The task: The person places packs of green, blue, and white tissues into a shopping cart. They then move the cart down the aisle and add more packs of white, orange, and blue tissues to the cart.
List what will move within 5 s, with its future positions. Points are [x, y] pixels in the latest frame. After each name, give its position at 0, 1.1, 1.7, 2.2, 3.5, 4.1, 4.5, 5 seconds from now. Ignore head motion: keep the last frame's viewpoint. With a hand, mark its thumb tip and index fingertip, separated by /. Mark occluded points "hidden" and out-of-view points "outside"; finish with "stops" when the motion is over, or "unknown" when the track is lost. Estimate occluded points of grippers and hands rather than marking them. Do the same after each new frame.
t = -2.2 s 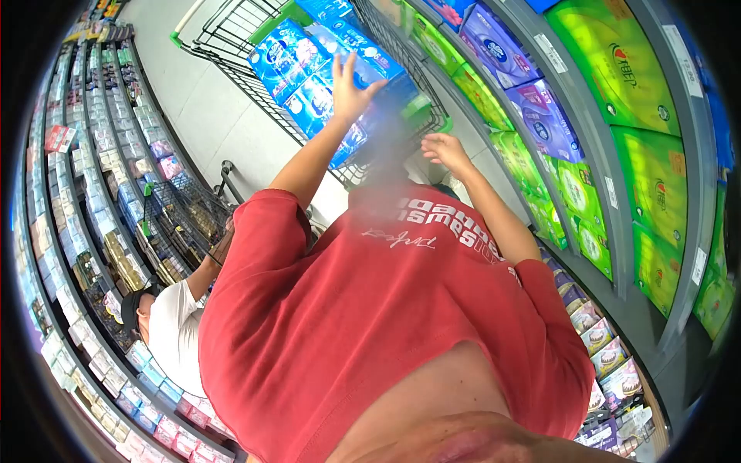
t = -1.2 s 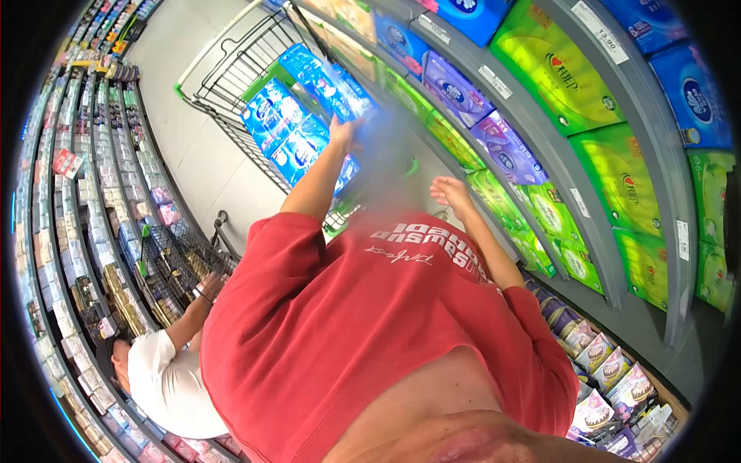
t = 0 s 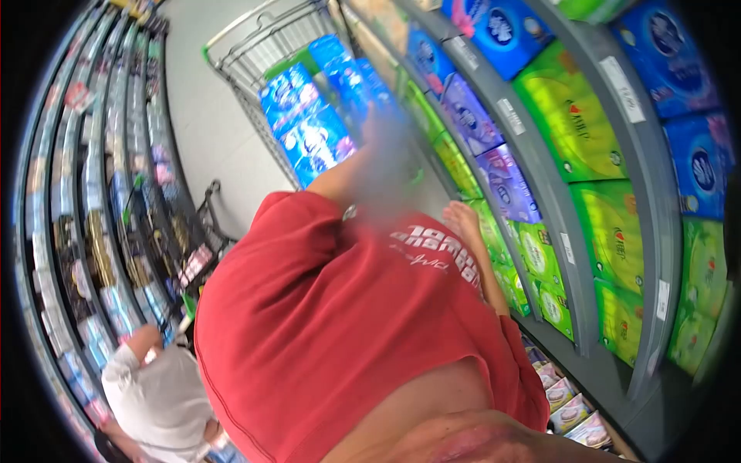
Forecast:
shopping cart with green trim: [310, 102] [318, 118] [302, 102] [288, 91] [274, 49] [261, 40] [239, 16] [261, 14]
blue tissue pack: [366, 95] [313, 52] stops
left hand: [389, 116]/[373, 99] [351, 217]/[344, 215] [344, 207]/[342, 198] [326, 185]/[324, 187] [305, 127]/[306, 124] [298, 113]/[298, 114] [300, 76]/[299, 77] [314, 85]/[315, 85]
right hand: [452, 207]/[450, 204] [463, 252]/[469, 255] [454, 235]/[455, 236] [439, 231]/[441, 235] [434, 146]/[435, 149] [429, 157]/[431, 161] [380, 106]/[382, 110] [386, 108]/[395, 110]

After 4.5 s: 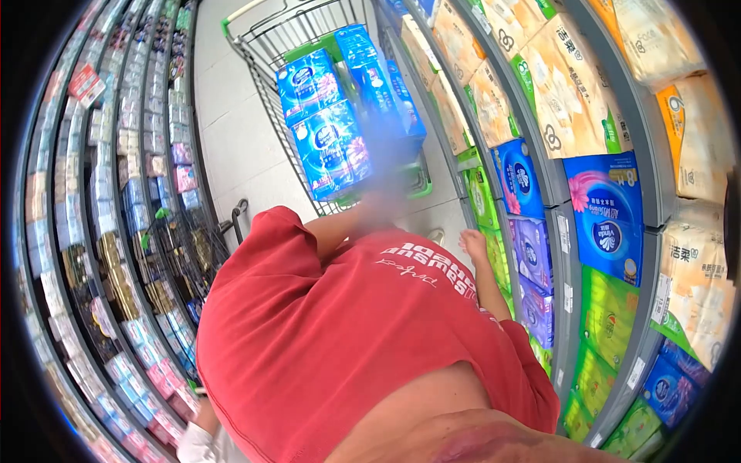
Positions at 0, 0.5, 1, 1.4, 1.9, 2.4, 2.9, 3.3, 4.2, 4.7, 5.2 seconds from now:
shopping cart with green trim: [332, 106] [346, 83] [332, 98] stops
cream and green tissue pack: [695, 289] [695, 289] [695, 289] [696, 282] [697, 326] [717, 301] [445, 93] [337, 164] [308, 63] stops
left hand: [402, 217]/[397, 209] [404, 203]/[403, 197] [680, 258]/[703, 229] [695, 289]/[708, 262] [683, 300]/[704, 287] unknown
right hand: [462, 233]/[461, 234] [471, 249]/[476, 248] [662, 336]/[669, 340] [689, 322]/[696, 314] [672, 339]/[682, 336] [694, 315]/[709, 316] [461, 143]/[471, 114] [359, 162]/[366, 158] [344, 138]/[347, 137] [464, 206]/[465, 220] [614, 231]/[606, 238]

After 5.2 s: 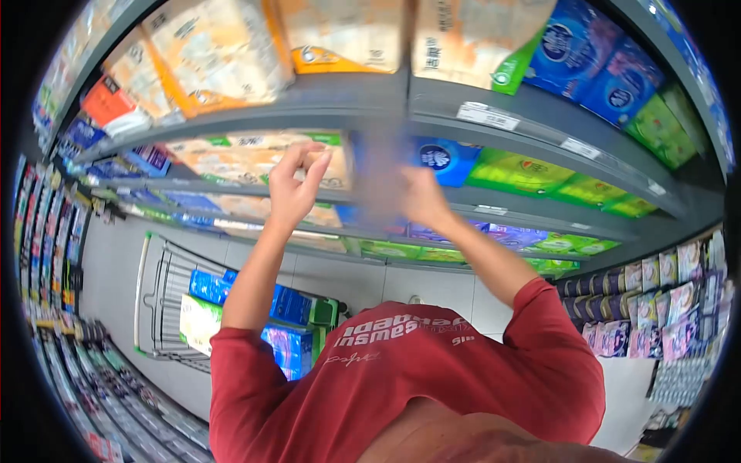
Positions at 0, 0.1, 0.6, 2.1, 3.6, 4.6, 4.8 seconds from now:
shopping cart with green trim: [220, 310] [220, 310] [220, 310] [220, 310] [245, 334] [235, 332] [234, 328]
cream and green tissue pack: [477, 41] [477, 41] [478, 34] [257, 190] [266, 347] stops
left hand: [324, 158]/[319, 154] [371, 110]/[361, 95] [452, 26]/[435, 7] [202, 286]/[180, 246] [309, 389]/[321, 389] [341, 342]/[334, 343] [337, 338]/[334, 337]
right hand: [375, 185]/[388, 191] [426, 139]/[433, 147] [510, 48]/[517, 39] [273, 195]/[270, 165] [441, 263]/[444, 257] [441, 287]/[445, 286] [456, 295]/[459, 295]

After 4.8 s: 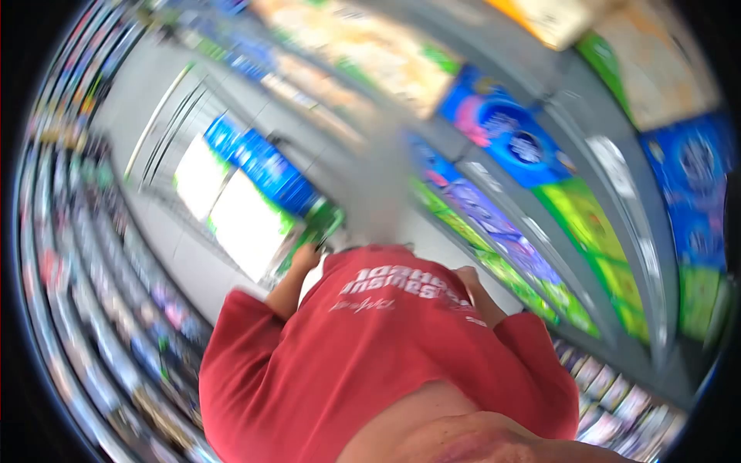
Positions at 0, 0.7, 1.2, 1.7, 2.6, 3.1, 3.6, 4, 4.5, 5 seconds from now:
shopping cart with green trim: [229, 191] [231, 182] [227, 186] [240, 208] [235, 205] [214, 189] [206, 183] [202, 178] [187, 176] [183, 161]
left hand: [324, 249]/[321, 246] [328, 246]/[320, 248] [329, 255]/[318, 245] [318, 266]/[311, 256] [306, 252]/[301, 257] [285, 239]/[276, 242] [250, 226]/[235, 221] [250, 220]/[236, 220] [249, 229]/[237, 220] [227, 212]/[217, 199]
right hand: [452, 275]/[454, 276] [442, 249]/[446, 253] [442, 247]/[445, 251] [443, 249]/[444, 249] [433, 247]/[434, 249] [439, 252]/[442, 252] [446, 262]/[448, 263] [427, 247]/[429, 250] [314, 200]/[321, 200] [356, 222]/[362, 224]

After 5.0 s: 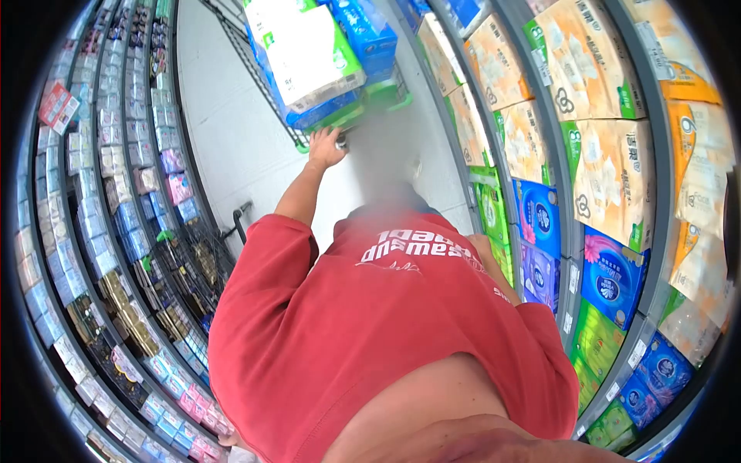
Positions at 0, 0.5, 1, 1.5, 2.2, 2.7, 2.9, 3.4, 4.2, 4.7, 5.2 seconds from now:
shopping cart with green trim: [318, 56] [313, 1] outside [293, 8] stops
cream and orange tissue pack: [700, 162] [700, 162] [700, 162] [712, 176] [718, 203] [716, 238] [710, 258] hidden [371, 22] [375, 49] [360, 46]
left hand: [345, 150]/[340, 127] [356, 116]/[351, 91] [409, 87]/[404, 77] unknown
right hand: [463, 237]/[464, 239] [476, 164]/[477, 167] [538, 151]/[540, 149] [721, 215]/[724, 247] [713, 223]/[717, 235] [692, 251]/[700, 260] [683, 266]/[693, 279] unknown

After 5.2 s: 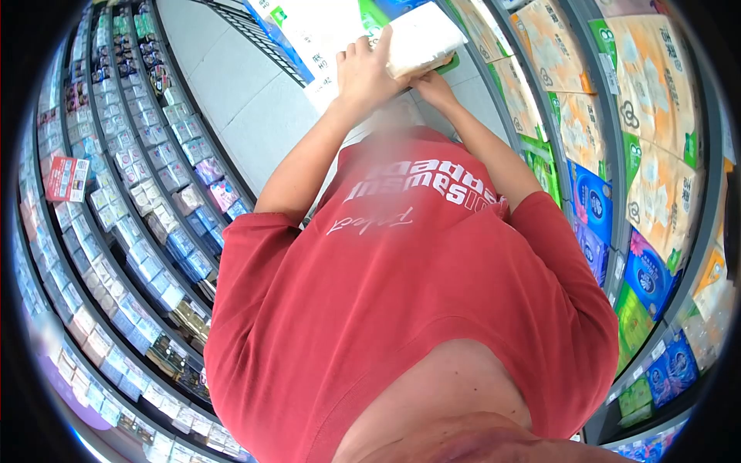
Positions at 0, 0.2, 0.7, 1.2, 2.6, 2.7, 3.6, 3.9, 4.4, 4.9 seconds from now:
shopping cart with green trim: [336, 35] [336, 35] [336, 35] [336, 35] outside outside [377, 4] [373, 1] [354, 4] outside
cream and orange tissue pack: [411, 49] [408, 48] [406, 49] [411, 53] [473, 62] stops
left hand: [406, 77]/[388, 27] [407, 71]/[388, 25] [407, 67]/[392, 27] [416, 72]/[401, 34] [348, 103]/[345, 106] [352, 105]/[349, 107] [405, 114]/[397, 113] [417, 116]/[403, 110] [299, 189]/[302, 192] [287, 166]/[289, 165]
right hand: [412, 79]/[416, 74] [411, 80]/[421, 72] [417, 92]/[425, 78] [429, 100]/[428, 78] [527, 152]/[527, 158] [532, 166]/[531, 173] [538, 165]/[536, 168] [519, 172]/[520, 176] [462, 96]/[456, 98] [459, 104]/[463, 102]

